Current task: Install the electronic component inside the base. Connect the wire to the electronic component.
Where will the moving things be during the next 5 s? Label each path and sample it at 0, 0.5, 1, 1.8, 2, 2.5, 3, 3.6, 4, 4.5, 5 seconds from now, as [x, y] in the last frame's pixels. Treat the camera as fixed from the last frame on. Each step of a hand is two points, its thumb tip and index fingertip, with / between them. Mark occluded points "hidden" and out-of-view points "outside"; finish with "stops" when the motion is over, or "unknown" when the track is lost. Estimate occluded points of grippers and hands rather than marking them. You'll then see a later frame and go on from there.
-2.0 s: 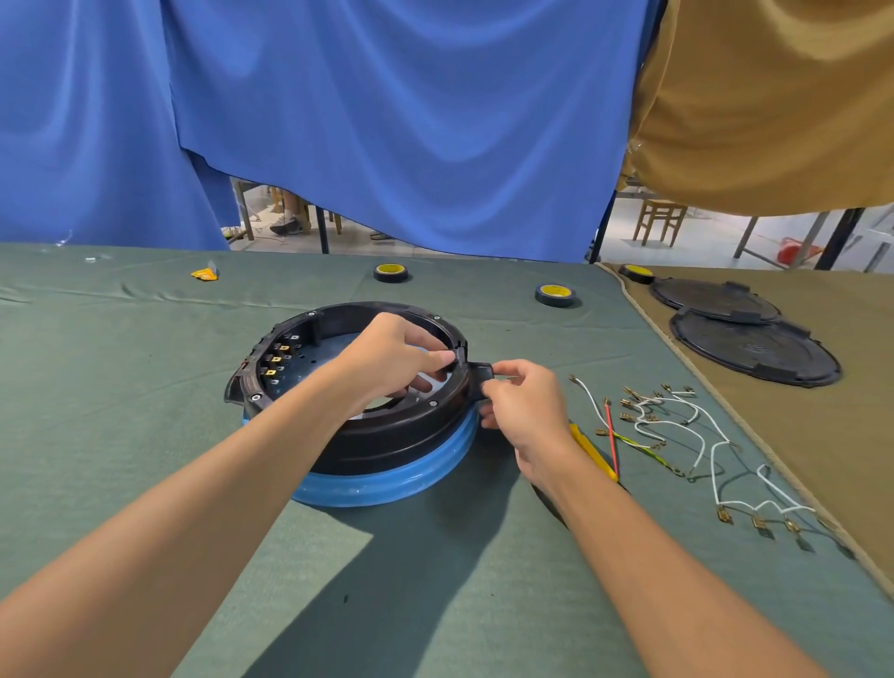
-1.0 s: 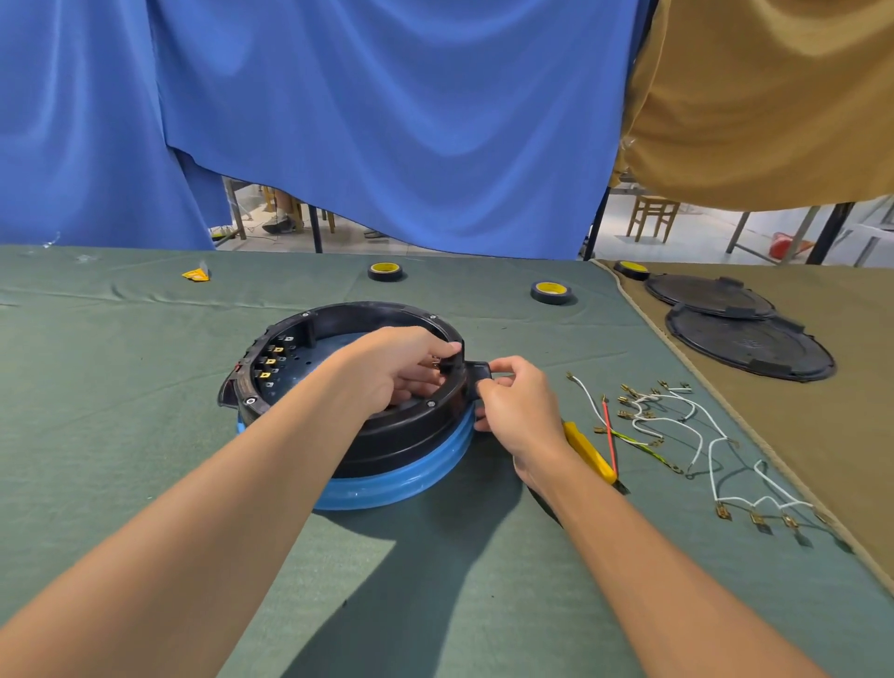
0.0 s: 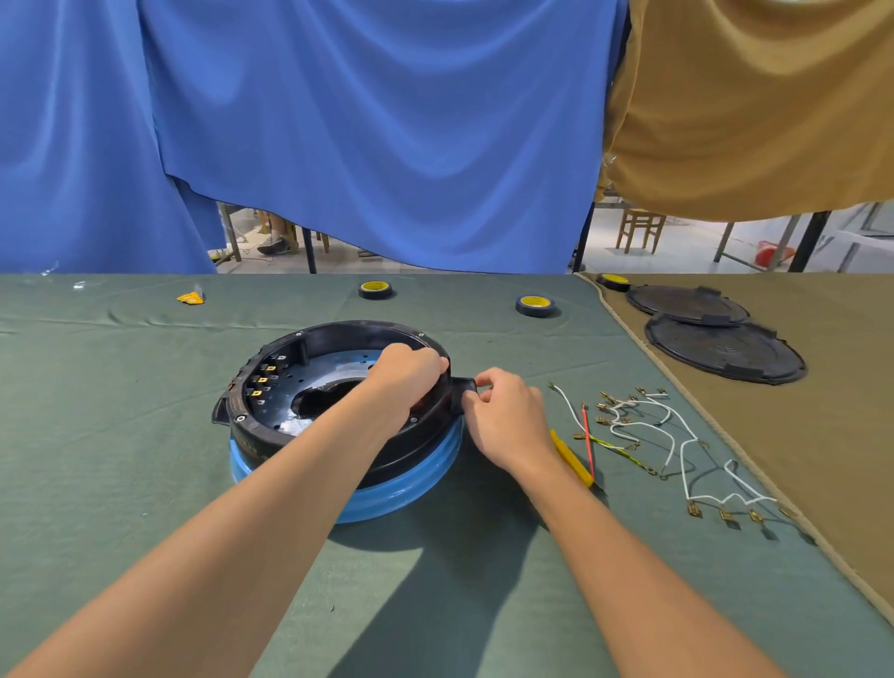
branched white wire with brass terminals: [684, 468] [684, 468] [622, 432] [615, 428] [621, 437] [610, 402] [614, 349] [528, 367] [500, 374] [500, 377] [509, 384]
long white wire with brass terminals: [651, 431] hidden hidden [538, 376] [527, 394] [525, 398] [523, 405] [513, 421] stops
short white wire with brass terminals: [636, 405] [636, 405] [636, 405] [636, 405] [636, 405] [636, 405] [636, 405] [636, 405] [625, 412] [617, 417] [639, 390]
left hand: [440, 359]/[435, 373] [493, 372]/[463, 363] [493, 384]/[469, 378] [496, 372]/[494, 389] [494, 391]/[488, 412] [492, 404]/[484, 422] [492, 405]/[488, 426] [500, 332]/[504, 350] [498, 347]/[490, 376] [490, 341]/[490, 372] [508, 356]/[503, 389]
right hand: [470, 384]/[473, 383] [586, 383]/[590, 379] [587, 387]/[583, 374] [613, 353]/[603, 342] [596, 409]/[610, 402] [597, 371]/[600, 358] [607, 315]/[626, 293] [514, 342]/[527, 315] [523, 345]/[519, 324] [581, 425]/[588, 414] [633, 376]/[639, 381]

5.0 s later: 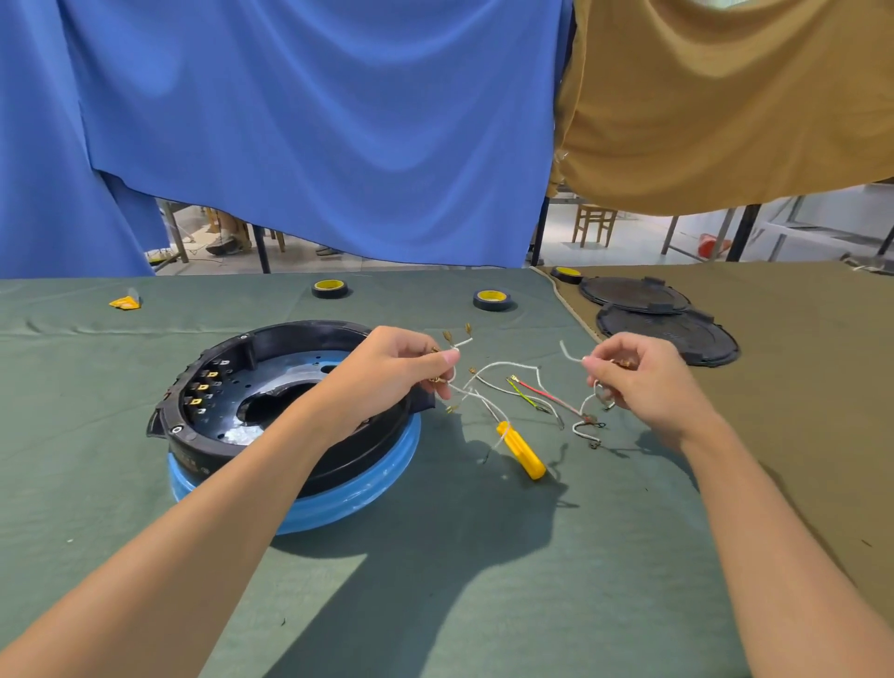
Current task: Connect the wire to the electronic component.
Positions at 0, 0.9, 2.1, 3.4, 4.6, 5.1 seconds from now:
branched white wire with brass terminals: [458, 377] [445, 322] [246, 361] [253, 416] [258, 412] [249, 409]
left hand: [460, 350]/[455, 383] [428, 333]/[456, 343] [201, 301]/[201, 306] [209, 368]/[216, 380] stops
right hand: [582, 364]/[588, 369] [463, 336]/[476, 322] [254, 331]/[256, 342] [250, 385]/[249, 387] stops

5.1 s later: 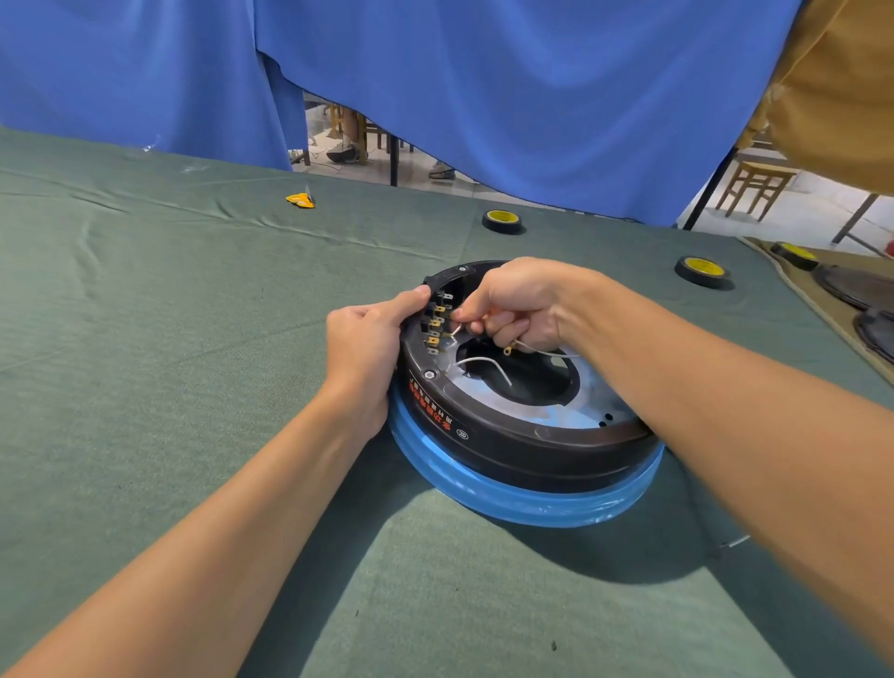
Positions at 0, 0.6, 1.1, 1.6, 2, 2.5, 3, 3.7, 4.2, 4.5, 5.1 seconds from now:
left hand: [434, 296]/[444, 318] [434, 295]/[444, 317] [432, 294]/[435, 321] [432, 293]/[436, 322] [437, 285]/[427, 328] stops
right hand: [461, 321]/[463, 324] [461, 316]/[457, 325] [437, 335]/[440, 329] [452, 331]/[449, 332] [466, 329]/[449, 332] [445, 334]/[441, 331] [444, 331]/[447, 333] [451, 321]/[445, 314] [460, 310]/[459, 311] [453, 314]/[451, 307] [457, 325]/[450, 324]

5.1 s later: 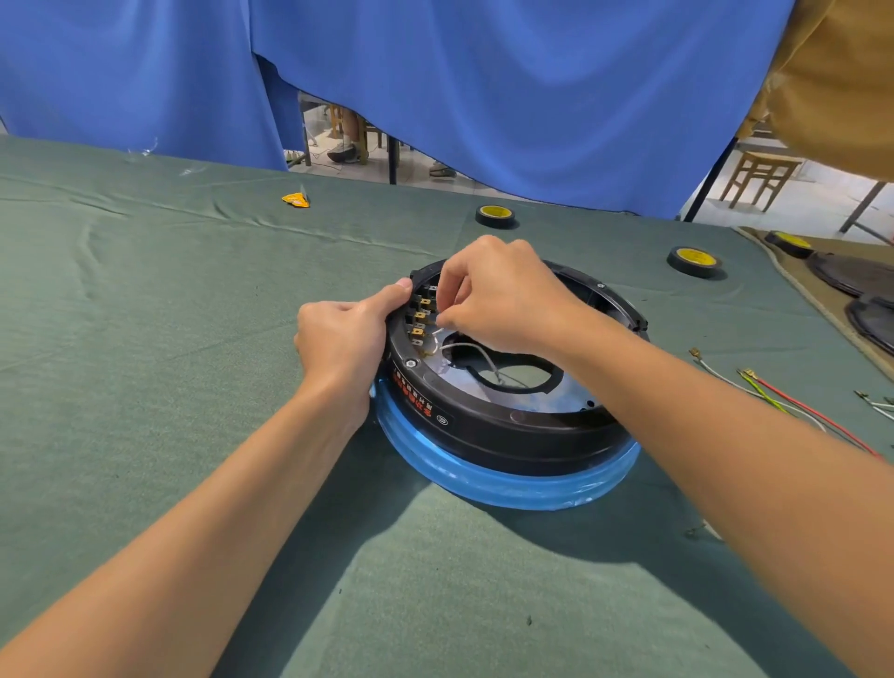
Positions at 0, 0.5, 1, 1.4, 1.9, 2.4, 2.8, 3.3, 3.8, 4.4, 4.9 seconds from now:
branched white wire with brass terminals: [472, 345] [473, 354] [497, 350] [494, 353] [495, 352] [491, 357] [490, 359] [475, 348] [478, 352] [491, 349] [499, 345]
right hand: [443, 317]/[436, 316] [427, 334]/[427, 336] [435, 332]/[434, 332] [430, 331]/[434, 326] [429, 330]/[433, 326] [426, 333]/[431, 325] [430, 327]/[428, 323] [440, 303]/[446, 299] [444, 315]/[438, 314] [442, 318]/[436, 322] [449, 321]/[439, 321]

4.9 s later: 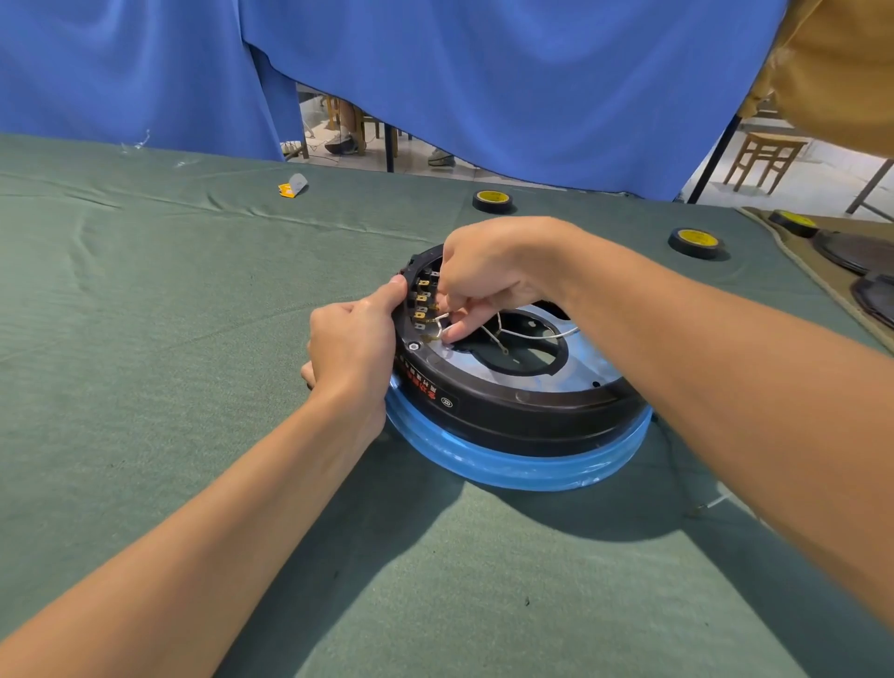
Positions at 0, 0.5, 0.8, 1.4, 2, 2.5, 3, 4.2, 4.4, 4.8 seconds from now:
branched white wire with brass terminals: [494, 330] [497, 329] [495, 327] [492, 332] [478, 328] [475, 331] [481, 332] [496, 347] [488, 334] [487, 335]
left hand: [412, 269]/[414, 308] [411, 267]/[401, 303] [410, 267]/[399, 304] [412, 270]/[420, 302] [411, 270]/[419, 298] [408, 279]/[415, 305] [410, 282]/[415, 300] [422, 275]/[433, 298] [418, 272]/[426, 299] [418, 277]/[422, 296]
right hand: [444, 306]/[433, 306] [448, 307]/[436, 312] [445, 303]/[435, 303] [447, 304]/[436, 306] [433, 303]/[441, 294] [443, 312]/[439, 307] [442, 290]/[448, 293] [432, 312]/[428, 313] [453, 294]/[446, 299] [449, 296]/[447, 285]

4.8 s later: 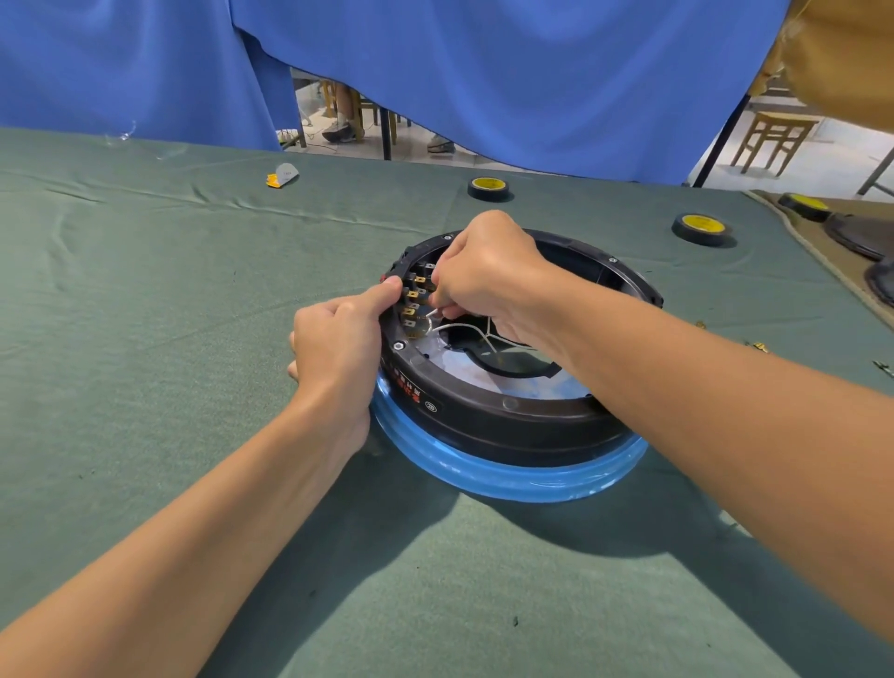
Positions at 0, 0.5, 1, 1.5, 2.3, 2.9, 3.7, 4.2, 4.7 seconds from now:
branched white wire with brass terminals: [479, 331] [493, 347] [475, 332] [468, 338] [454, 350] [470, 372] [590, 307] [479, 345] [481, 353]
left hand: [403, 273]/[409, 292] [387, 267]/[397, 312] [396, 279]/[404, 305] [386, 275]/[398, 318] [382, 288]/[409, 344] [374, 294]/[405, 359] [377, 290]/[389, 335] [390, 298]/[391, 329] [392, 300]/[393, 330]
right hand: [439, 291]/[437, 280] [420, 317]/[413, 312] [424, 301]/[432, 289] [409, 332]/[408, 328] [413, 332]/[424, 336] [423, 313]/[425, 320] [416, 317]/[415, 312] [435, 317]/[446, 324] [434, 322]/[434, 316]

